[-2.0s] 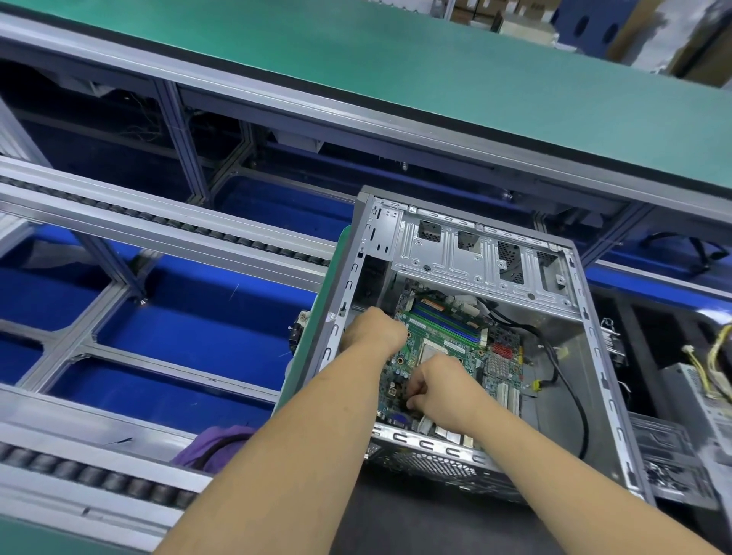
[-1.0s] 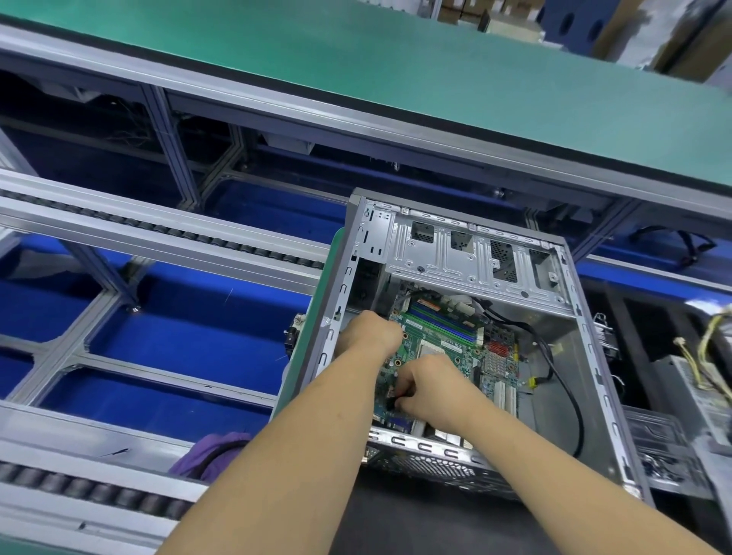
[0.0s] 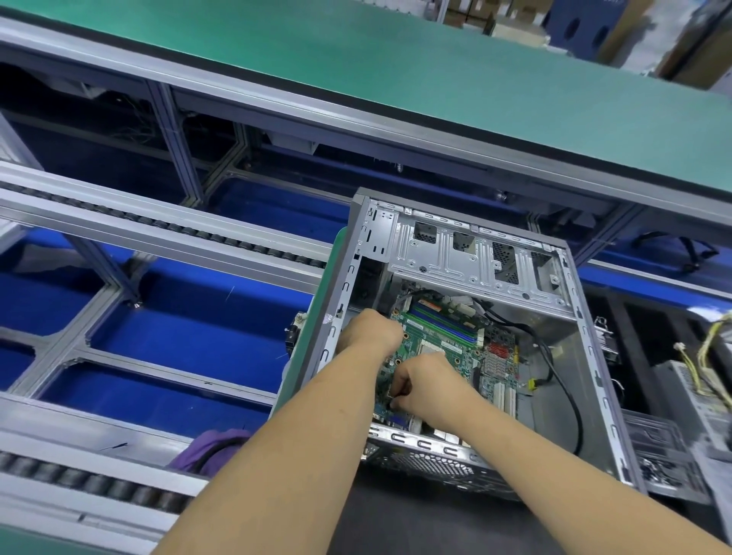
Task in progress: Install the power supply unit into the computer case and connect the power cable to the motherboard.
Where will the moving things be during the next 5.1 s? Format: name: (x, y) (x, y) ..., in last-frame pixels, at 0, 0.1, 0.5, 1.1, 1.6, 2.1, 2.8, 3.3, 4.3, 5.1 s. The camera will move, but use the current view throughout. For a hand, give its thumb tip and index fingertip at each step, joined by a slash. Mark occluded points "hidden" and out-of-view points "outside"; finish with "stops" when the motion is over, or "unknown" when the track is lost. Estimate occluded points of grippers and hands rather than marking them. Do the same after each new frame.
right hand: (394, 400)/(393, 398) (400, 402)/(398, 405) (397, 404)/(396, 403) (403, 398)/(403, 401) (403, 404)/(410, 406) (393, 400)/(399, 400) (402, 403)/(405, 403) (398, 409)/(402, 407) (397, 402)/(400, 402) (406, 405)/(420, 405)

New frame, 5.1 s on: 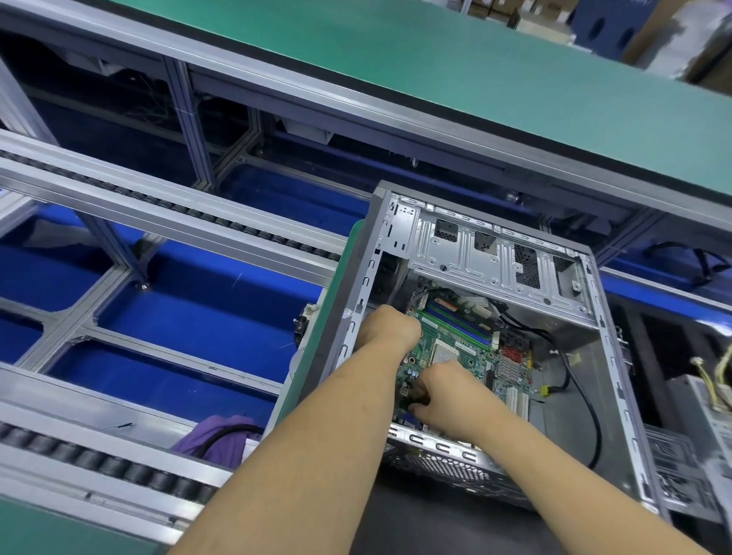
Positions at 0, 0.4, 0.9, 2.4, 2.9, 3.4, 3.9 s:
green motherboard: (460, 371) (458, 369) (464, 370) (467, 372) (466, 381) stops
left hand: (402, 325)/(395, 327) (402, 325)/(394, 327) (402, 326)/(395, 330) (396, 345)/(392, 339) (404, 345)/(397, 346) (398, 351)/(391, 354) (406, 352)/(394, 351)
right hand: (418, 404)/(432, 406) (413, 404)/(427, 405) (407, 407)/(422, 406) (408, 407)/(409, 410) (514, 405)/(525, 422) (520, 390)/(527, 403) (521, 392)/(525, 395)

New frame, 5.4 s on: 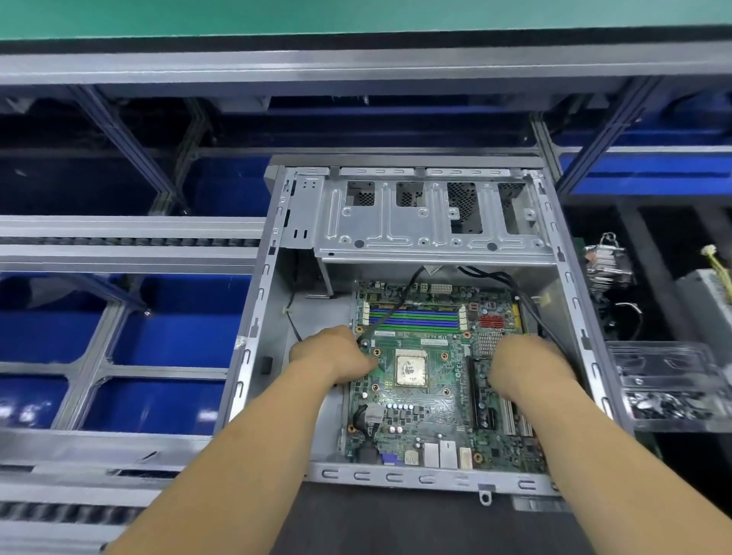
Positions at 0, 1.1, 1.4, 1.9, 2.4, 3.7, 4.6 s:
thin black cable with connector: (368, 332) (373, 324) (373, 324) (373, 324) (373, 324) (373, 324) (347, 340)
left hand: (374, 359)/(347, 360) (371, 328)/(365, 296) (373, 326)/(366, 297) (373, 326)/(367, 296) (378, 324)/(369, 303) (373, 326)/(370, 300) (343, 308)/(344, 313)
right hand: (509, 368)/(507, 377) (413, 455)/(449, 432) (415, 461)/(444, 428) (409, 435)/(450, 434) (420, 449)/(452, 429) (419, 447)/(455, 434) (461, 332)/(479, 360)

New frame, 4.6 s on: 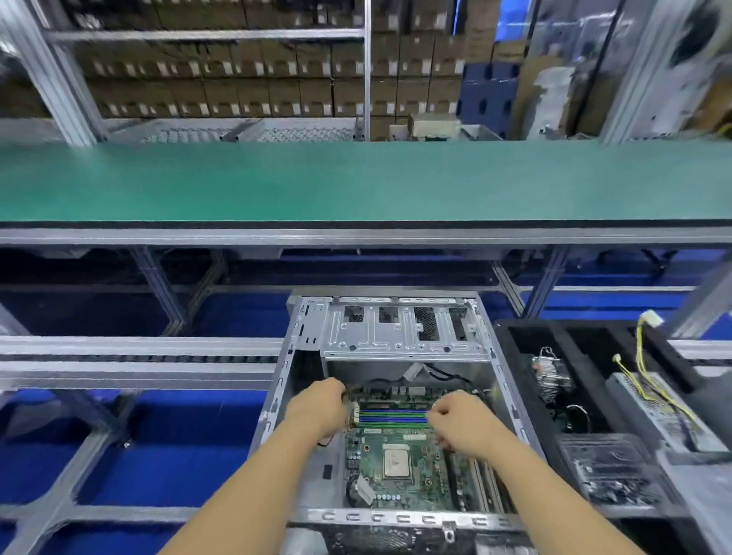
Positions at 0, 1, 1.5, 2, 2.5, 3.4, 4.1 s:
open metal computer case: (395, 406) (395, 406) (395, 406) (395, 406) (385, 407) (374, 414) (376, 412)
thin black cable with connector: (341, 426) (374, 427) (413, 421) (377, 422) (313, 463) (354, 442) (349, 471)
left hand: (338, 400)/(339, 406) (379, 441)/(357, 455) (360, 440)/(368, 418) (381, 381)/(392, 385) (429, 390)/(418, 407) (460, 397)/(465, 411) (461, 394)/(460, 403)
right hand: (431, 417)/(444, 437) (368, 397)/(372, 384) (411, 383)/(412, 379) (382, 435)/(368, 424) (482, 326)/(492, 309) (477, 324)/(476, 311) (476, 323)/(471, 314)

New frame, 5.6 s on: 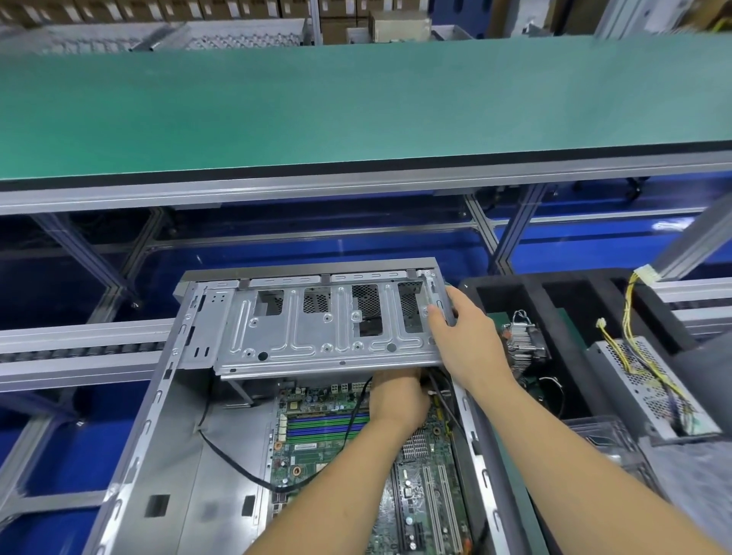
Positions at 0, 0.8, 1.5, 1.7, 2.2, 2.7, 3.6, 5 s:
left hand: (417, 385)/(420, 385) (418, 379)/(422, 373) (419, 378)/(419, 373) (418, 378)/(420, 376) (417, 383)/(420, 378) (415, 390)/(425, 382) (419, 377)/(426, 369) (446, 427)/(443, 432)

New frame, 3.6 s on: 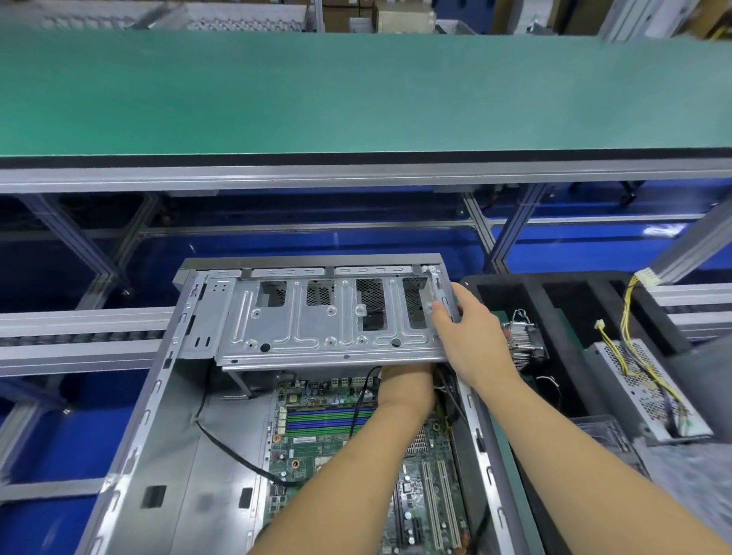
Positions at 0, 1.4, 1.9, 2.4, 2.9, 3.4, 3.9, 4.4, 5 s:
left hand: (420, 373)/(426, 365) (446, 423)/(442, 429) (423, 412)/(422, 409) (431, 409)/(427, 404) (430, 408)/(427, 399) (432, 407)/(425, 398) (437, 417)/(437, 418) (429, 404)/(430, 404) (420, 394)/(428, 401)

